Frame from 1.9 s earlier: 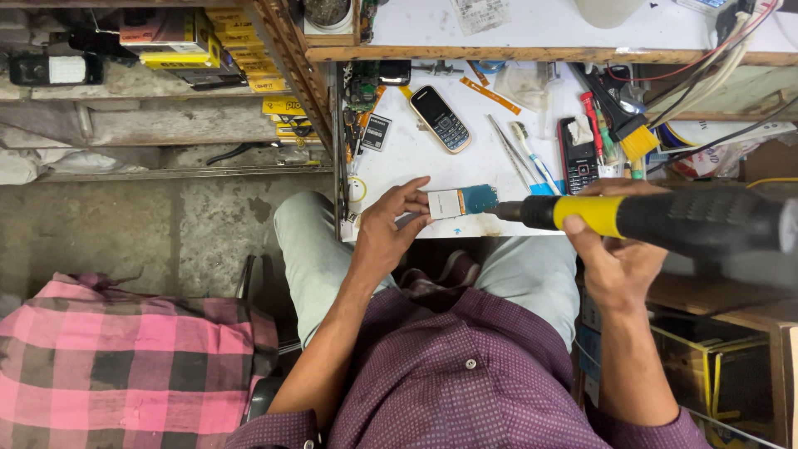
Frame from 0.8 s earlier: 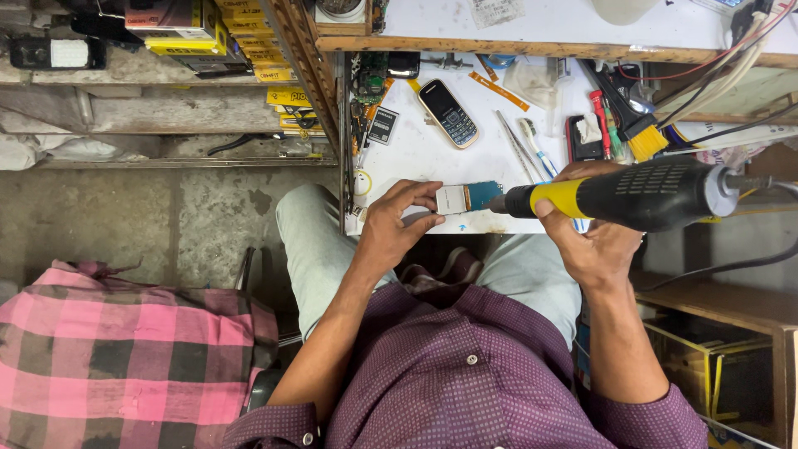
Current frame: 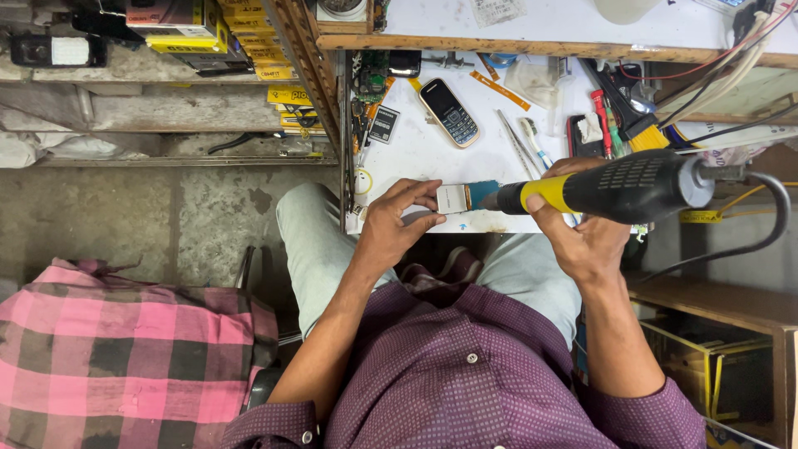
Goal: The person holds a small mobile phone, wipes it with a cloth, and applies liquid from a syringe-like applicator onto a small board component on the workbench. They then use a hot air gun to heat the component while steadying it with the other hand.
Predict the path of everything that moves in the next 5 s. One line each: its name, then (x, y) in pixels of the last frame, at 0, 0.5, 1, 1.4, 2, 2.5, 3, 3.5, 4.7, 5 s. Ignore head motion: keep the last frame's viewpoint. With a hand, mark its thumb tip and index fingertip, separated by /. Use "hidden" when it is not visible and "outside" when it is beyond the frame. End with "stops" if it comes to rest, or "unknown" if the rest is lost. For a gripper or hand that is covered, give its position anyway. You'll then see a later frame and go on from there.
black and yellow hot air gun: (592, 191) (587, 188) (584, 185) (585, 180) (592, 178) (589, 177) (586, 177) (585, 175) (589, 168) (588, 168)
right hand: (530, 199)/(546, 186) (527, 198)/(544, 185) (525, 195)/(542, 180) (526, 193)/(544, 180) (532, 189)/(550, 176) (529, 189)/(546, 175) (527, 189)/(542, 178) (526, 187)/(542, 175) (529, 181)/(553, 159) (528, 181)/(550, 163)

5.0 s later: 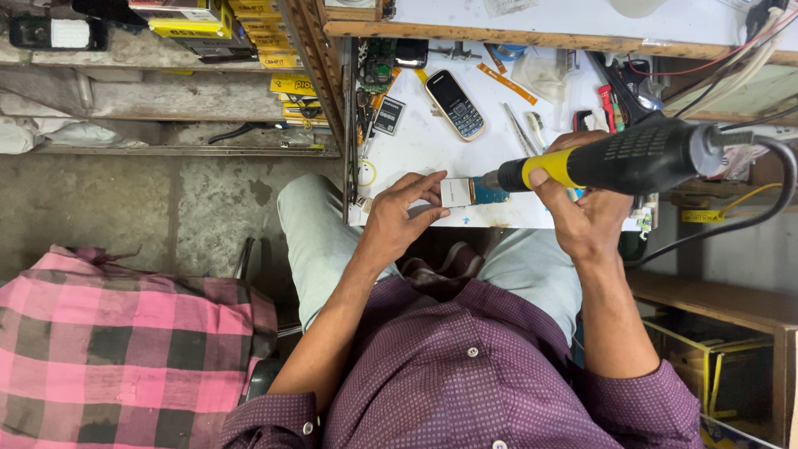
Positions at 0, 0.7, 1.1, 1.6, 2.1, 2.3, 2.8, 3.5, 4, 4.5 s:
black and yellow hot air gun: (596, 163) (590, 165) (591, 165) (659, 174) (649, 229) (639, 240) (633, 239) (696, 300) (755, 355) (748, 344)
left hand: (447, 216)/(445, 172) (447, 216)/(444, 172) (448, 215)/(446, 173) (447, 214)/(446, 171) (413, 183)/(430, 141) (404, 173)/(439, 132) (399, 175)/(445, 137) (432, 134)/(470, 117) (761, 84)/outside outside
right hand: (535, 175)/(558, 158) (529, 174)/(551, 155) (530, 175)/(553, 159) (617, 176)/(642, 159) (621, 232)/(643, 206) (611, 248)/(632, 218) (602, 249)/(622, 219) (652, 287)/(697, 270) (717, 304)/outside (716, 297)/outside

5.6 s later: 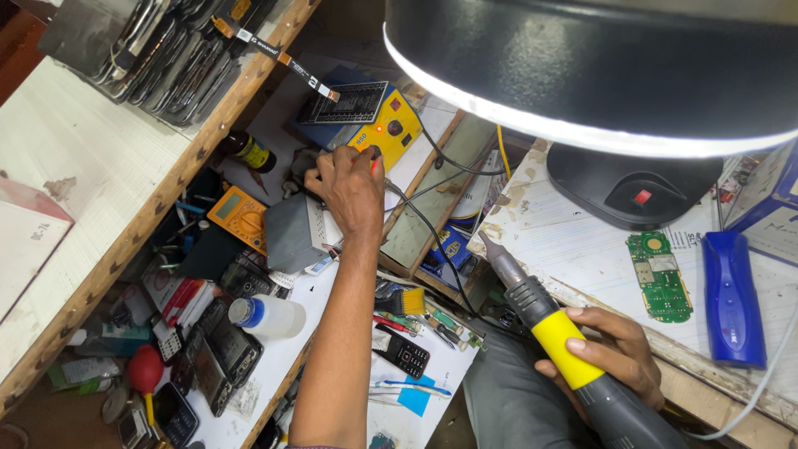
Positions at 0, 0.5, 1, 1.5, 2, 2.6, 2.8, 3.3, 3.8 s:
black and yellow hot air gun: (580, 368) (579, 367) (579, 362) (579, 357) (578, 359) (578, 356) (583, 355) (574, 389) (475, 401)
left hand: (381, 162)/(369, 152) (381, 161)/(369, 150) (382, 164)/(372, 149) (387, 161)/(375, 143) (386, 154)/(374, 145) (384, 152)/(373, 141) (374, 167)/(369, 161) (325, 432)/(332, 421) outside
right hand: (536, 357)/(576, 335) (535, 357)/(577, 334) (536, 353)/(574, 329) (533, 343)/(570, 322) (535, 348)/(572, 327) (535, 345)/(573, 324) (537, 346)/(575, 322) (526, 409)/(533, 356) (463, 438)/(456, 386)

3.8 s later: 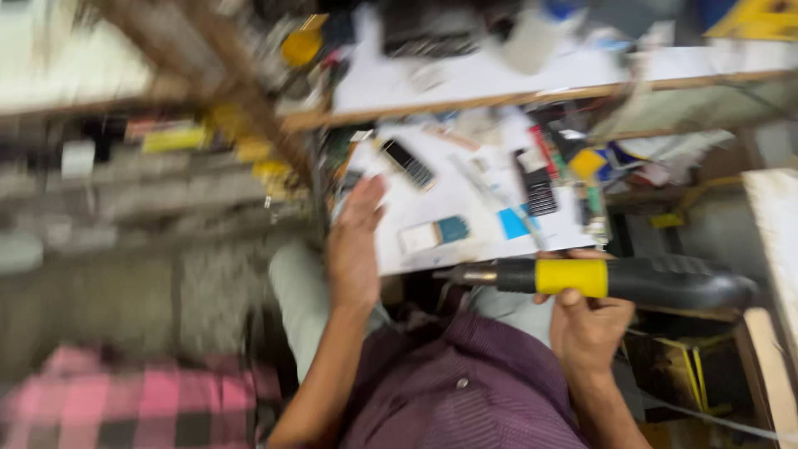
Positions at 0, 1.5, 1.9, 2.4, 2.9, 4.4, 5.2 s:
black and yellow hot air gun: (601, 278) (609, 242) (595, 231) (565, 223) (558, 222) (546, 220) (542, 217)
left hand: (351, 210)/(366, 180) (414, 262)/(404, 231) (419, 261)/(409, 222) (419, 260)/(413, 224) (421, 260)/(414, 223) (414, 254)/(414, 223) (413, 253)/(415, 222)
right hand: (565, 290)/(577, 255) (565, 245)/(599, 221) (534, 241)/(561, 217) (511, 237)/(531, 210) (504, 236)/(523, 208) (498, 234)/(512, 210) (497, 233)/(509, 211)

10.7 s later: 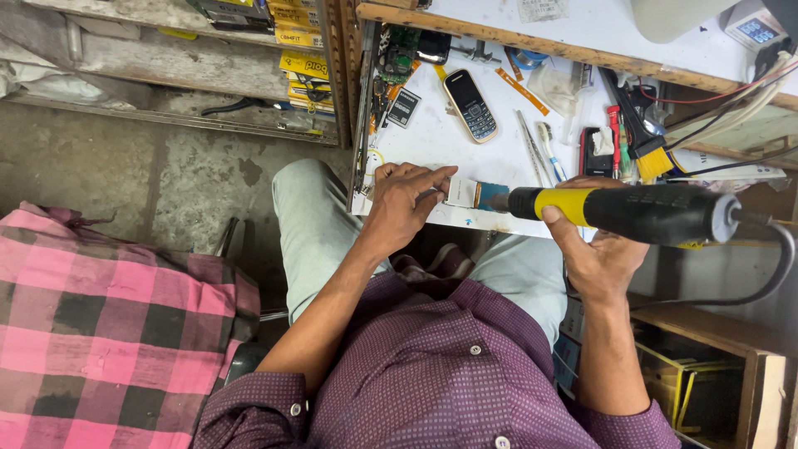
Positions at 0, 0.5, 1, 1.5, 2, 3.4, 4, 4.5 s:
black and yellow hot air gun: (608, 210) (608, 209) (607, 210) (607, 207) (606, 206) (606, 198) (604, 194) (602, 191)
right hand: (547, 210)/(577, 187) (546, 210)/(575, 189) (547, 210)/(576, 187) (546, 208)/(576, 188) (545, 207)/(572, 187) (547, 199)/(570, 179) (546, 194)/(572, 173) (543, 192)/(569, 172)

